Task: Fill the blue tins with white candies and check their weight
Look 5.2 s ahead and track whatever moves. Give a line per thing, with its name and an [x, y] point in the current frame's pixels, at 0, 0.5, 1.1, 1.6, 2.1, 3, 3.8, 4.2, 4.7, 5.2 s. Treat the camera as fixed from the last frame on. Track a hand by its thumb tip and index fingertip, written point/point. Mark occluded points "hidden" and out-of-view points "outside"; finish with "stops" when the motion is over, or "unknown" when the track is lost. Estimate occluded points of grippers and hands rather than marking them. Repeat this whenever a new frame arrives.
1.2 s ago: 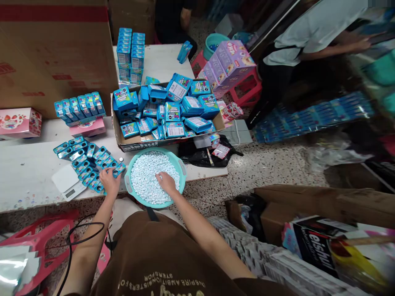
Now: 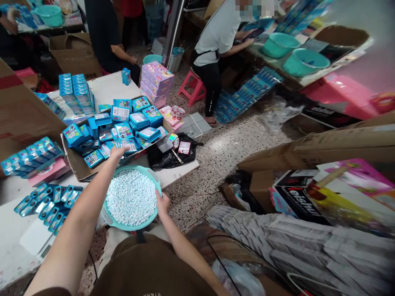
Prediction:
blue candy tin: [125, 147] [83, 181] [117, 206] [119, 199] [138, 196] [141, 193] [142, 193] [144, 192] [144, 193] [140, 193]
teal basket of white candies: [131, 197] [145, 193] [143, 190] stops
left hand: [130, 145]/[122, 144] [83, 185]/[77, 182] [120, 209]/[116, 203] [122, 202]/[116, 196] [137, 204]/[137, 192] [141, 197]/[143, 187] [144, 197]/[144, 187] [145, 196]/[145, 188] [146, 196]/[146, 188] [140, 197]/[138, 188]
right hand: [157, 190]/[156, 197] [168, 184]/[168, 191] [135, 208]/[140, 189] [140, 179]/[142, 180] [153, 174]/[151, 178] [150, 177]/[148, 183] [148, 178]/[144, 181] [150, 179]/[144, 188] [149, 180]/[143, 192] [158, 176]/[153, 173]

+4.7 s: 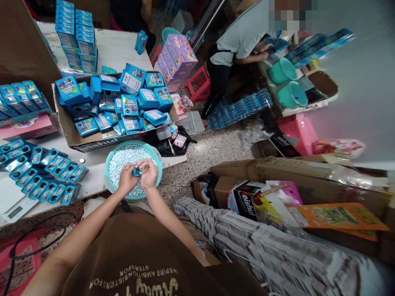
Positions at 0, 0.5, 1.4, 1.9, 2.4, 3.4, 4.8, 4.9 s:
blue candy tin: [137, 171] [133, 171] [126, 169] [133, 174] [134, 172] [134, 171] [121, 173] [122, 172]
left hand: [139, 174]/[140, 167] [132, 174]/[133, 165] [127, 173]/[126, 165] [131, 178]/[137, 169] [134, 176]/[138, 167] [136, 174]/[137, 165] [122, 176]/[119, 168] [123, 176]/[121, 168]
right hand: [151, 160]/[142, 169] [155, 158]/[149, 154] [144, 158]/[143, 163] [147, 158]/[144, 162] [150, 154]/[143, 163] [149, 156]/[138, 162] [130, 163]/[129, 167] [134, 161]/[133, 164]

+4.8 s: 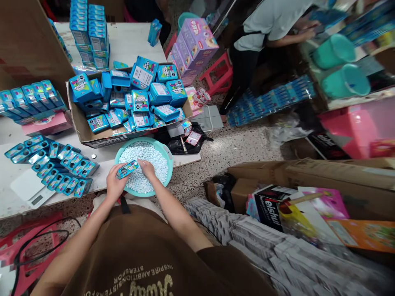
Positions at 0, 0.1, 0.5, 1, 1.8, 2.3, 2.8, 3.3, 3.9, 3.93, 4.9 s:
blue candy tin: [128, 169] [130, 169] [140, 172] [143, 172] [145, 171] [145, 174] [100, 182] [95, 172] [83, 158] stops
left hand: [130, 173]/[127, 165] [131, 173]/[128, 164] [139, 175]/[142, 166] [142, 176]/[147, 166] [144, 175]/[149, 165] [143, 179]/[145, 168] [105, 185]/[97, 179] [97, 177]/[92, 171] [86, 163]/[79, 159] [86, 163]/[78, 158] [145, 101]/[136, 91]
right hand: [139, 160]/[138, 164] [143, 157]/[142, 161] [162, 155]/[158, 159] [165, 154]/[156, 163] [165, 152]/[157, 162] [174, 154]/[170, 163] [169, 161]/[167, 168] [164, 163]/[162, 168] [159, 160]/[157, 166] [158, 160]/[156, 165] [143, 155]/[150, 151]

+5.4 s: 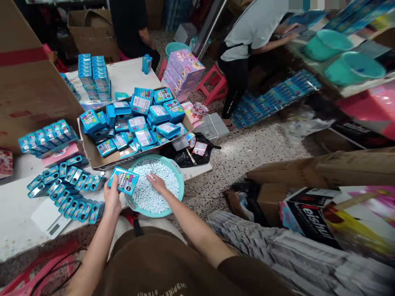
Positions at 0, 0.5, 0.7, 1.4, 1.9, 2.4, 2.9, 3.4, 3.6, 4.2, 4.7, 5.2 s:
blue candy tin: [124, 181] [137, 187] [136, 190] [151, 190] [152, 191] [151, 189] [151, 189] [154, 189] [153, 189] [154, 190] [145, 189] [132, 188]
left hand: [117, 176]/[116, 178] [135, 197]/[129, 185] [140, 196]/[135, 188] [146, 197]/[151, 185] [147, 197]/[153, 185] [148, 194]/[152, 182] [150, 193]/[152, 182] [155, 193]/[154, 182] [155, 193]/[155, 182] [155, 194]/[155, 183] [148, 193]/[143, 184] [139, 192]/[131, 183]

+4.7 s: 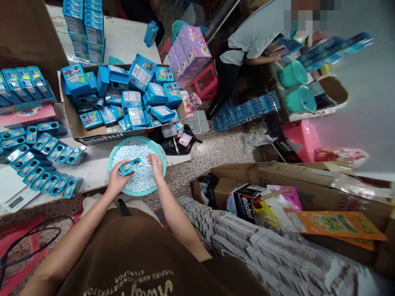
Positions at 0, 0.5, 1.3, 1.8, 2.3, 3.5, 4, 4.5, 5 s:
blue candy tin: [130, 167] [117, 165] [134, 171] [135, 170] [140, 168] [140, 172] [140, 172] [141, 172] [82, 169]
left hand: [134, 171]/[130, 162] [125, 169]/[117, 159] [135, 176]/[135, 166] [136, 174]/[137, 163] [141, 171]/[142, 161] [139, 177]/[141, 167] [139, 177]/[139, 167] [141, 176]/[141, 166] [87, 171]/[76, 167]
right hand: [153, 154]/[149, 153] [137, 157]/[135, 161] [159, 148]/[154, 156] [164, 146]/[155, 156] [170, 144]/[161, 154] [165, 147]/[159, 158] [164, 148]/[158, 158] [167, 148]/[161, 159] [150, 159]/[149, 165]

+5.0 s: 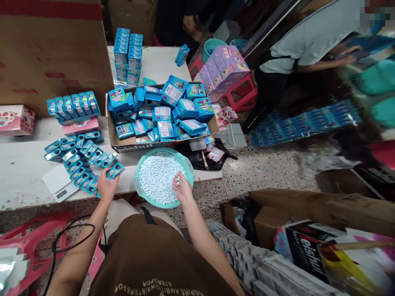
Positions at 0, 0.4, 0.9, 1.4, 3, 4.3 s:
blue candy tin: hidden hidden hidden hidden [144, 182] [166, 173]
left hand: [119, 174]/[111, 169] [113, 171]/[107, 166] [151, 131]/[149, 125] unknown
right hand: [178, 170]/[177, 176] [175, 174]/[173, 178] [169, 171]/[168, 168] [168, 171]/[172, 164] unknown

